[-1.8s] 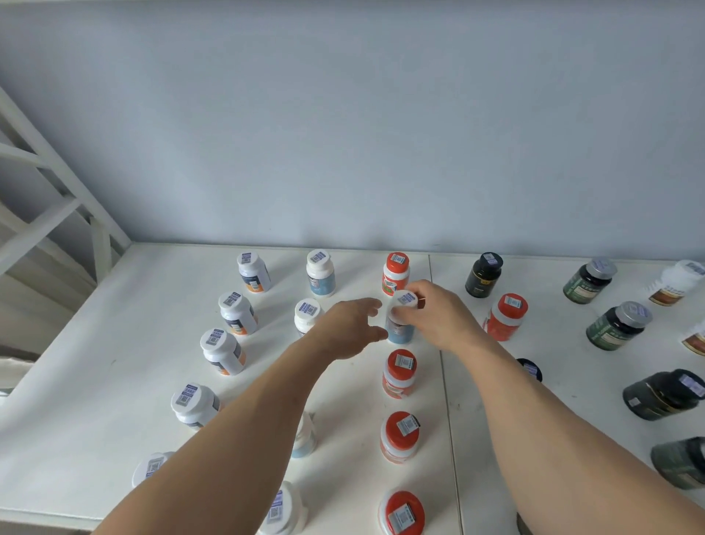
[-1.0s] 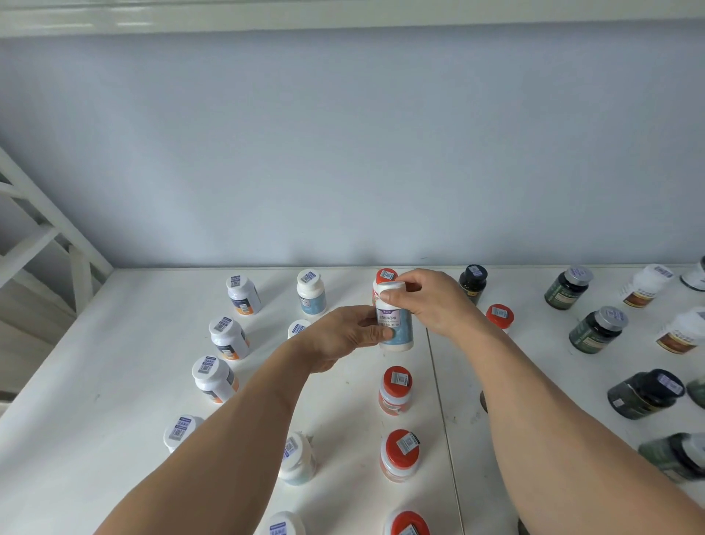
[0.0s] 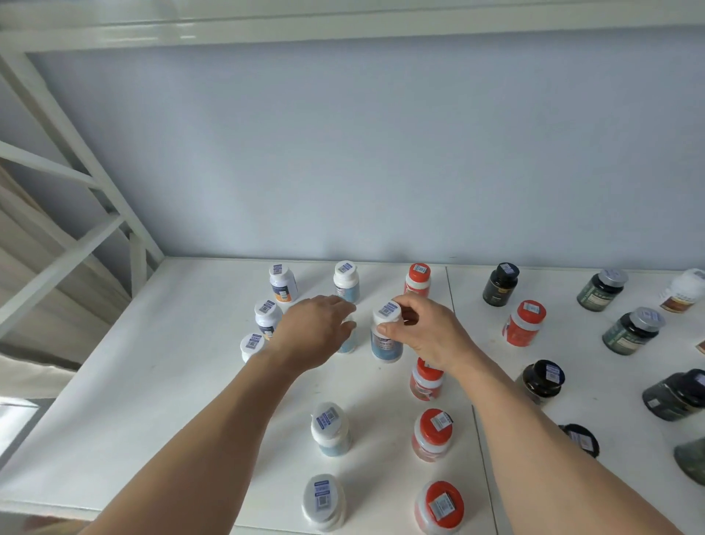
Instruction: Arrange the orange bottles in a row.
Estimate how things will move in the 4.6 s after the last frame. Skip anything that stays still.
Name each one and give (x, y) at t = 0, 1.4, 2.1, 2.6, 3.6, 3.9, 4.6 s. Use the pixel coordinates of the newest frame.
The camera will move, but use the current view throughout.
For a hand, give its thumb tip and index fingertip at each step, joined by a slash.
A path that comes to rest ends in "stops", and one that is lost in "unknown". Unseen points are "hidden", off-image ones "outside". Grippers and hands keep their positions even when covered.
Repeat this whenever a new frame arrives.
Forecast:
white bottle with light blue label: (387, 332) (341, 369) stops
orange bottle: (418, 279) (418, 279) (418, 283) (419, 277) (413, 293) stops
left hand: (355, 315)/(354, 302) (368, 298)/(370, 282) (407, 286)/(398, 269) (420, 296)/(416, 286) (399, 294)/(395, 278) (402, 289)/(403, 280) (505, 419)/(495, 390)
right hand: (381, 325)/(387, 305) (394, 293)/(403, 282) (414, 281)/(422, 269) (414, 265)/(422, 262) (409, 294)/(419, 270) (426, 286)/(426, 274) (533, 398)/(530, 377)

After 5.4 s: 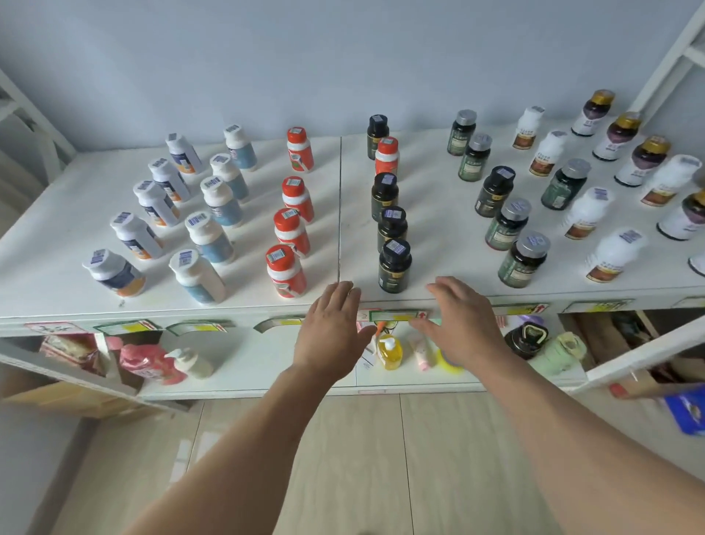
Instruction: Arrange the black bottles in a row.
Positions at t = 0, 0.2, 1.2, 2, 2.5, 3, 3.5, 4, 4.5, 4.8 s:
black bottle with gold lettering: (394, 266) (394, 266) (394, 266) (398, 257) (405, 253) (398, 266) stops
black bottle with gold lettering: (392, 226) (392, 226) (392, 226) (392, 226) (392, 226) (392, 226) (392, 226) (393, 223) (396, 211) (395, 208)
left hand: (376, 320)/(357, 282) (381, 318)/(356, 287) (374, 308)/(357, 282) (397, 277)/(387, 256) (404, 277)/(401, 261) (376, 274)/(373, 247) (374, 252)/(369, 231) (382, 236)/(369, 215) (392, 228)/(388, 216) (393, 221)/(387, 210)
right hand: (413, 318)/(430, 287) (417, 318)/(432, 293) (422, 304)/(433, 279) (387, 245)/(393, 229) (390, 228)/(398, 221) (389, 259)/(395, 238) (394, 231)/(406, 215) (386, 220)/(388, 202) (382, 194)/(390, 189) (380, 188)/(389, 185)

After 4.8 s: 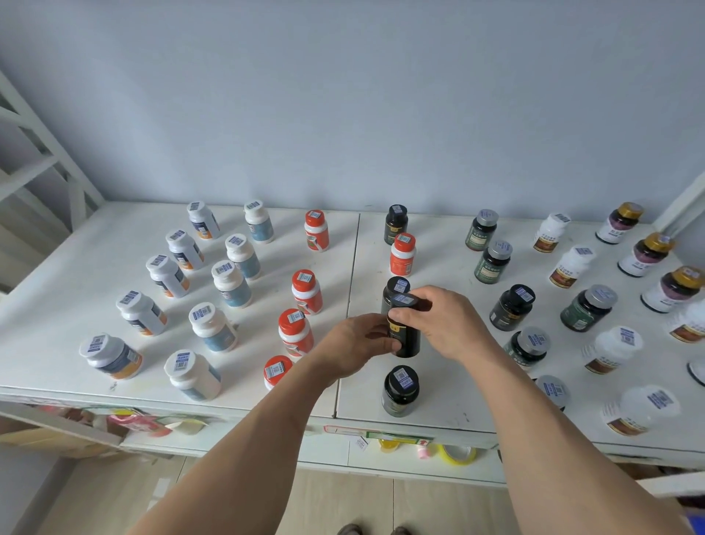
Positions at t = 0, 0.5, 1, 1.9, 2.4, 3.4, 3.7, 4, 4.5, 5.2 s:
black bottle with gold lettering: (404, 325) (400, 338) (401, 345) stops
left hand: (401, 343)/(396, 323) (387, 342)/(381, 312) (381, 327)/(374, 299) (399, 299)/(394, 284) (401, 296)/(396, 283) (384, 273)/(377, 251) (385, 262)/(374, 243) (397, 264)/(383, 246) (403, 259)/(404, 250) (404, 258)/(403, 246)
right hand: (391, 309)/(401, 298) (395, 336)/(399, 316) (397, 317)/(409, 299) (389, 267)/(396, 263) (390, 264)/(397, 259) (402, 253)/(410, 238) (394, 248)/(402, 230) (394, 245)/(400, 235) (394, 230)/(405, 227) (396, 229)/(407, 226)

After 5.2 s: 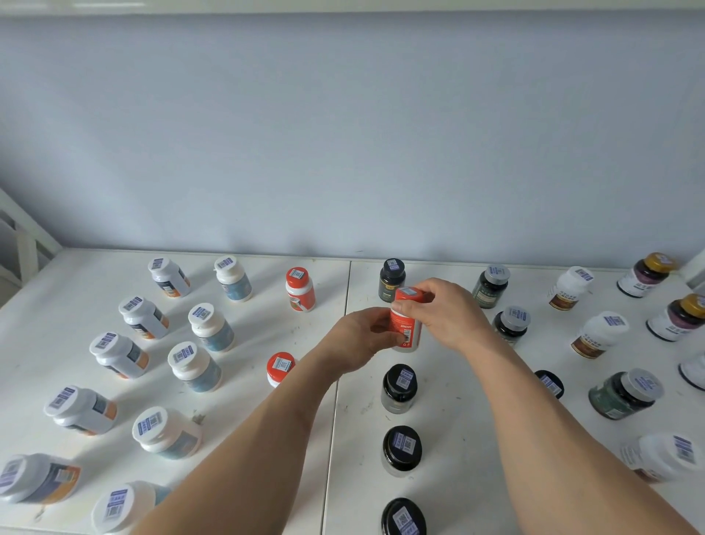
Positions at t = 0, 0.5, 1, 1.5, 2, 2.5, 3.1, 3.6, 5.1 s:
orange bottle: (407, 319) (402, 333) (401, 329) (394, 328) (366, 322) (310, 320) (288, 327) stops
left hand: (403, 336)/(401, 317) (383, 334)/(382, 304) (379, 327)/(378, 299) (377, 318)/(378, 291) (346, 311)/(345, 286) (292, 296)/(294, 289) (268, 293)/(273, 283) (323, 275)/(325, 263) (382, 293)/(378, 278)
right hand: (393, 302)/(405, 295) (388, 330)/(398, 311) (388, 329)/(398, 308) (385, 332)/(393, 310) (359, 325)/(364, 303) (303, 318)/(314, 298) (277, 327)/(295, 303) (356, 271)/(372, 255) (384, 266)/(394, 261)

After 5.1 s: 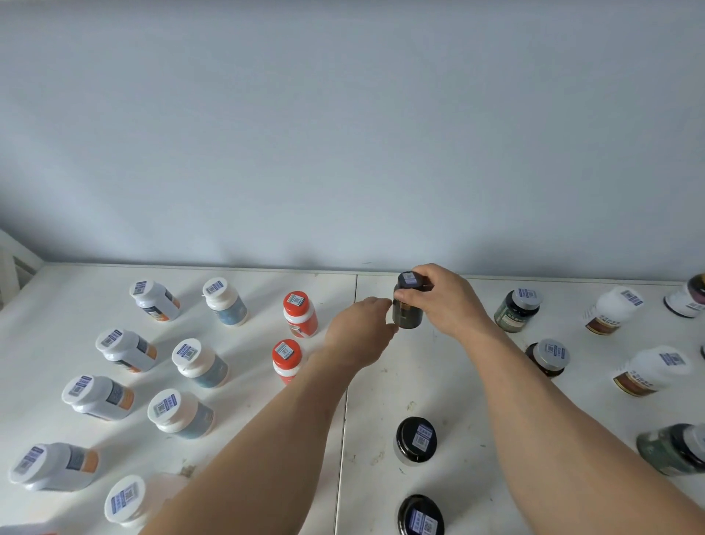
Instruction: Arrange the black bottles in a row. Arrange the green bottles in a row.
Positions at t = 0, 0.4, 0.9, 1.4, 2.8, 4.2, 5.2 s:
left hand: (394, 320)/(388, 299) (391, 323)/(384, 306) (391, 341)/(385, 323) (455, 497)/(444, 468) outside outside outside
right hand: (396, 291)/(407, 283) (396, 305)/(408, 276) (413, 336)/(414, 321) (482, 497)/(483, 451) outside outside outside

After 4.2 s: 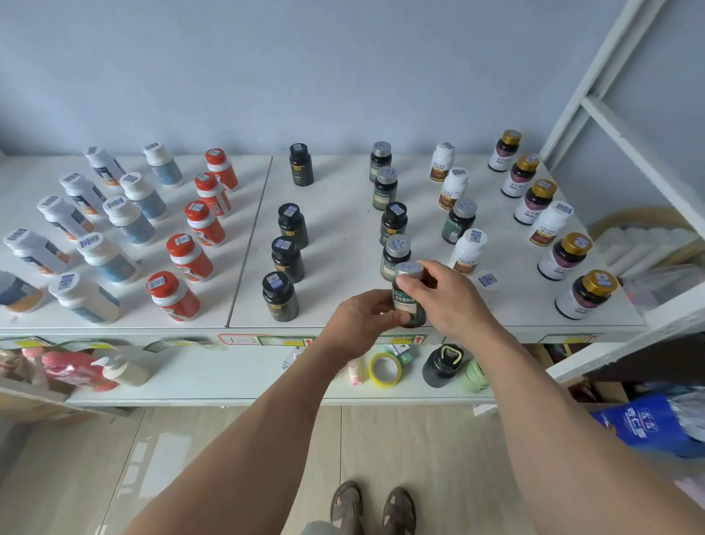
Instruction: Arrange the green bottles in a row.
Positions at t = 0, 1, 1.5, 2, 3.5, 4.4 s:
black bottle with gold lettering: (393, 221) (393, 221) (393, 221) (393, 221) (393, 221) (399, 195)
left hand: (410, 314)/(404, 299) (375, 294)/(373, 271) (378, 266)/(370, 245) (395, 262)/(392, 248) (374, 232)/(370, 215) (398, 210)/(400, 202)
right hand: (402, 273)/(403, 274) (390, 289)/(401, 264) (390, 256)/(394, 235) (389, 226)/(395, 215) (394, 209)/(403, 193) (389, 175)/(397, 184)

